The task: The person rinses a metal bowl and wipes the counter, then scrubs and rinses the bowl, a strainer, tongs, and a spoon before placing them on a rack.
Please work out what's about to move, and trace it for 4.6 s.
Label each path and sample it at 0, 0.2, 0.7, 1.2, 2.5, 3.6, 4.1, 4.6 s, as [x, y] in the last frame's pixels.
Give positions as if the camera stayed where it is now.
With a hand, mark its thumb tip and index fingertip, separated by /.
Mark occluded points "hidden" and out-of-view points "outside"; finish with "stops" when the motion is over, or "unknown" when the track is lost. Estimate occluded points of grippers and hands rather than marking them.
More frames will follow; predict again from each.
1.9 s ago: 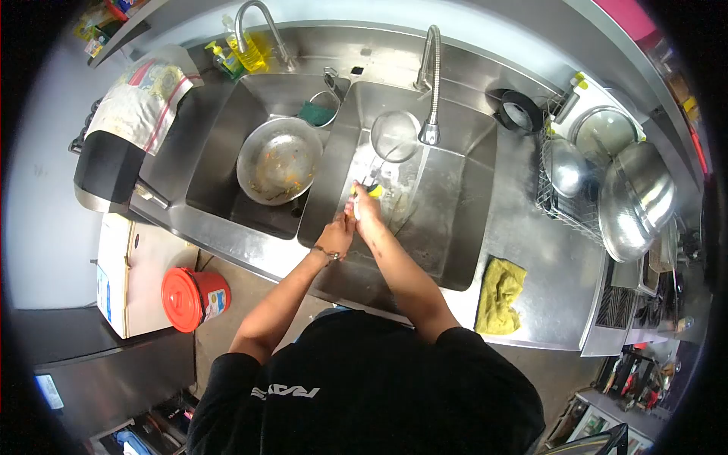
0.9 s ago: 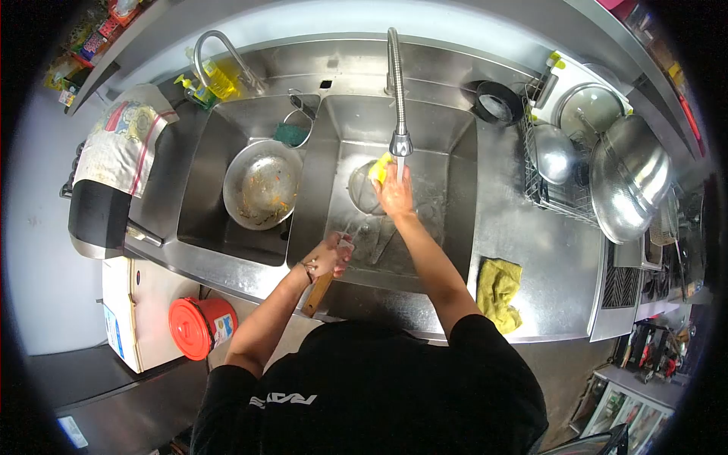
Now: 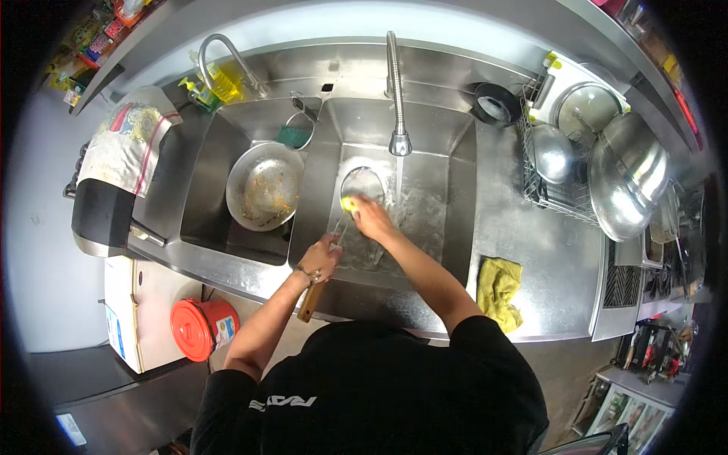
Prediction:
mesh strainer with wooden handle: [359, 191] [362, 202] [368, 207] [363, 204] [363, 199] [363, 194] [364, 202] [363, 208]
yellow and green sponge: [349, 204] [368, 193] [382, 183] [357, 196] [371, 177] [395, 194] [364, 213] [358, 209]
left hand: [340, 249]/[339, 239] [341, 248]/[340, 232] [346, 254]/[348, 244] [345, 251]/[348, 242] [337, 255]/[337, 241] [346, 255]/[336, 246] [342, 250]/[334, 246] [332, 250]/[324, 244]
right hand: [360, 207]/[358, 192] [374, 203]/[375, 192] [380, 197]/[383, 186] [363, 198]/[364, 181] [365, 194]/[370, 179] [386, 178]/[379, 177] [376, 202]/[378, 194] [371, 202]/[370, 197]

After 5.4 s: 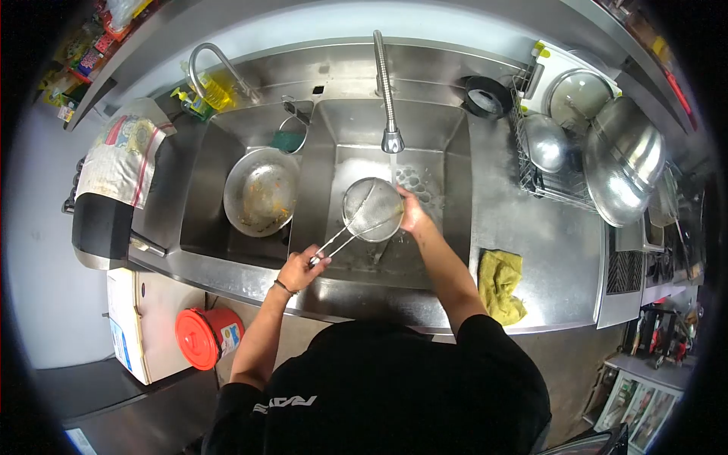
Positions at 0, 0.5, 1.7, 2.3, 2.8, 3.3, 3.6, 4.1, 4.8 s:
mesh strainer with wooden handle: [369, 214] [359, 211] [399, 174] [374, 187] [375, 191] [384, 188] [386, 182] [375, 192] [343, 176]
yellow and green sponge: hidden hidden [380, 197] [437, 142] [476, 93] [473, 84] [400, 168] [369, 192] [390, 211]
left hand: [327, 257]/[318, 255] [321, 253]/[316, 255] [371, 240]/[358, 245] [359, 237]/[360, 251] [361, 245]/[356, 248] [365, 248]/[361, 250] [375, 238]/[371, 242] [357, 254]/[354, 254] [334, 243]/[329, 242]
right hand: [398, 180]/[383, 183] [380, 176]/[371, 178] [383, 186]/[377, 197] [431, 144]/[446, 133] [475, 93]/[483, 88] [482, 74]/[473, 70] [398, 174]/[402, 157] [369, 187]/[368, 178] [379, 208]/[384, 198]

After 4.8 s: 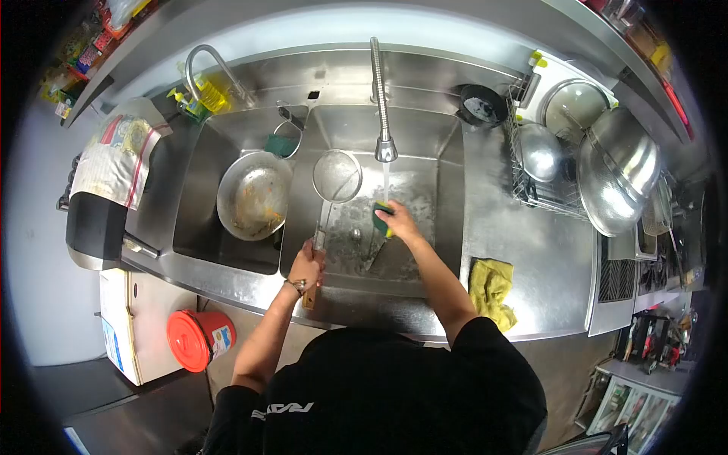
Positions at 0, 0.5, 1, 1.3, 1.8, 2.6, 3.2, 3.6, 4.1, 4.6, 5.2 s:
mesh strainer with wooden handle: [336, 183] [371, 213] [395, 178] [368, 188] [423, 137] [392, 192] [371, 208] [365, 201] [371, 197] [388, 205] [393, 192]
yellow and green sponge: [382, 218] [432, 160] [486, 105] stops
left hand: [325, 250]/[321, 249] [354, 242]/[356, 249] [363, 232]/[362, 211] [326, 252]/[321, 233] [378, 200]/[364, 195] [343, 224]/[334, 226] [321, 252]/[315, 243] [314, 248]/[308, 238] [312, 246]/[310, 235] [332, 272]/[327, 270] [333, 250]/[323, 244]
right hand: [371, 216]/[376, 205] [434, 157]/[441, 143] [409, 172]/[407, 175] [371, 182]/[362, 179] [390, 149]/[384, 156] [376, 179]/[370, 186] [400, 187]/[409, 190] [368, 195]/[373, 166] [385, 177]/[395, 168] [407, 188]/[403, 186] [410, 180]/[409, 177]

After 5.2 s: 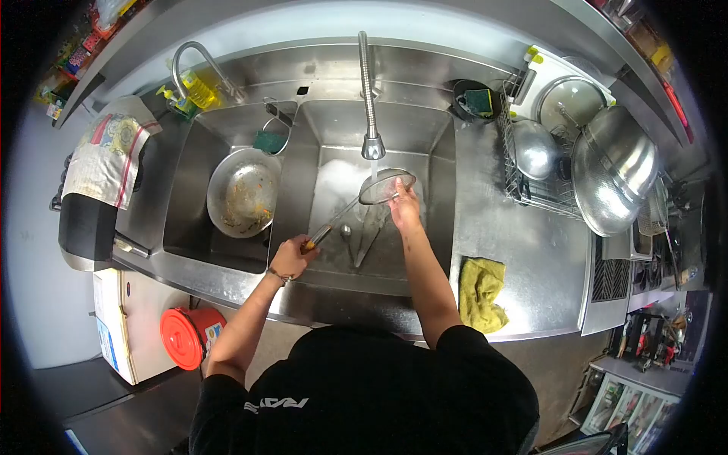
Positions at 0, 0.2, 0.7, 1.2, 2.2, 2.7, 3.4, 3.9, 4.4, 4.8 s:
mesh strainer with wooden handle: [382, 190] [382, 189] [367, 189] [358, 199] [359, 188] [351, 188] [345, 197] [354, 196] [353, 204] [353, 207]
yellow and green sponge: [478, 101] [478, 101] [478, 101] [478, 101] [478, 101] [478, 101] [470, 99] [419, 121] [367, 179] [366, 186]
left hand: [320, 249]/[311, 243] [316, 246]/[310, 239] [307, 244]/[302, 236] [295, 245]/[292, 238] [288, 246]/[286, 241] [331, 263]/[330, 256] [327, 262]/[320, 265] [328, 252]/[318, 262] stops
right hand: [399, 177]/[399, 174] [404, 178]/[401, 172] [378, 172]/[385, 158] [354, 173]/[354, 164] [389, 168]/[377, 167] [383, 177]/[374, 189] [466, 103]/[476, 99] [421, 114]/[421, 121] [367, 179]/[368, 175] [369, 188]/[372, 183]

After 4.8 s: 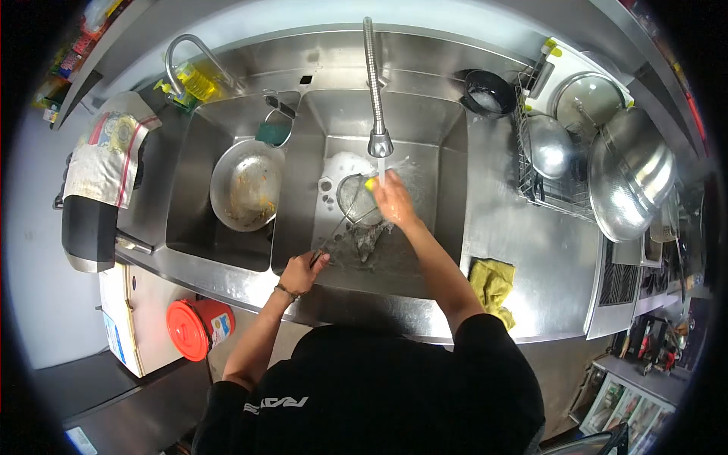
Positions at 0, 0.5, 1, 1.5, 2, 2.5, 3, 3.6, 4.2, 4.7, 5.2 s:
mesh strainer with wooden handle: [358, 205] [373, 212] [370, 220] [365, 203] [388, 180] [369, 200] [355, 179] [393, 167] [424, 150] [457, 140] [615, 74]
yellow and green sponge: [372, 183] [393, 180] [372, 191] [416, 184] [487, 80] [487, 98] stops
left hand: [328, 252]/[317, 259] [330, 259]/[318, 256] [326, 262]/[311, 259] [329, 251]/[321, 257] [354, 226]/[347, 239] [336, 243]/[333, 256] [325, 237]/[323, 247] [343, 240]/[347, 214] [371, 230]/[361, 217] [403, 242]/[395, 227] [383, 260]/[381, 249]
right hand: [375, 185]/[378, 179] [394, 169]/[392, 172] [367, 193]/[371, 188] [416, 169]/[417, 176] [482, 76]/[496, 71] [366, 183]/[365, 170] [391, 170]/[381, 166] [393, 186]/[359, 184] [375, 198]/[370, 197] [406, 221]/[417, 209] [583, 99]/[594, 101]

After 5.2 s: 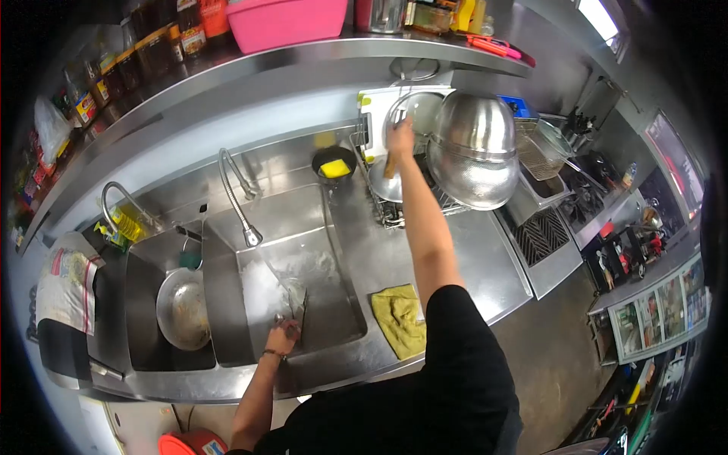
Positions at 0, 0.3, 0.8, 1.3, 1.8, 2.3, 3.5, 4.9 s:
mesh strainer with wooden handle: [409, 83] [413, 108] [404, 144] [376, 182] [386, 176] stops
metal tongs: [298, 307] [298, 307] [298, 307] [298, 307] [297, 303] [281, 286] [262, 288] [262, 287]
left hand: [298, 327]/[295, 320] [288, 332]/[286, 328] [289, 328]/[284, 326] [306, 326]/[299, 324] [300, 319]/[294, 319] [299, 299]/[288, 297] [268, 316]/[263, 316] [270, 314]/[259, 311]
right hand: [390, 123]/[402, 118] [397, 154]/[410, 148] [391, 178]/[414, 159] [381, 216]/[398, 201] [390, 253]/[402, 249] [362, 288]/[362, 285] [273, 290]/[275, 289] [283, 262]/[293, 267]

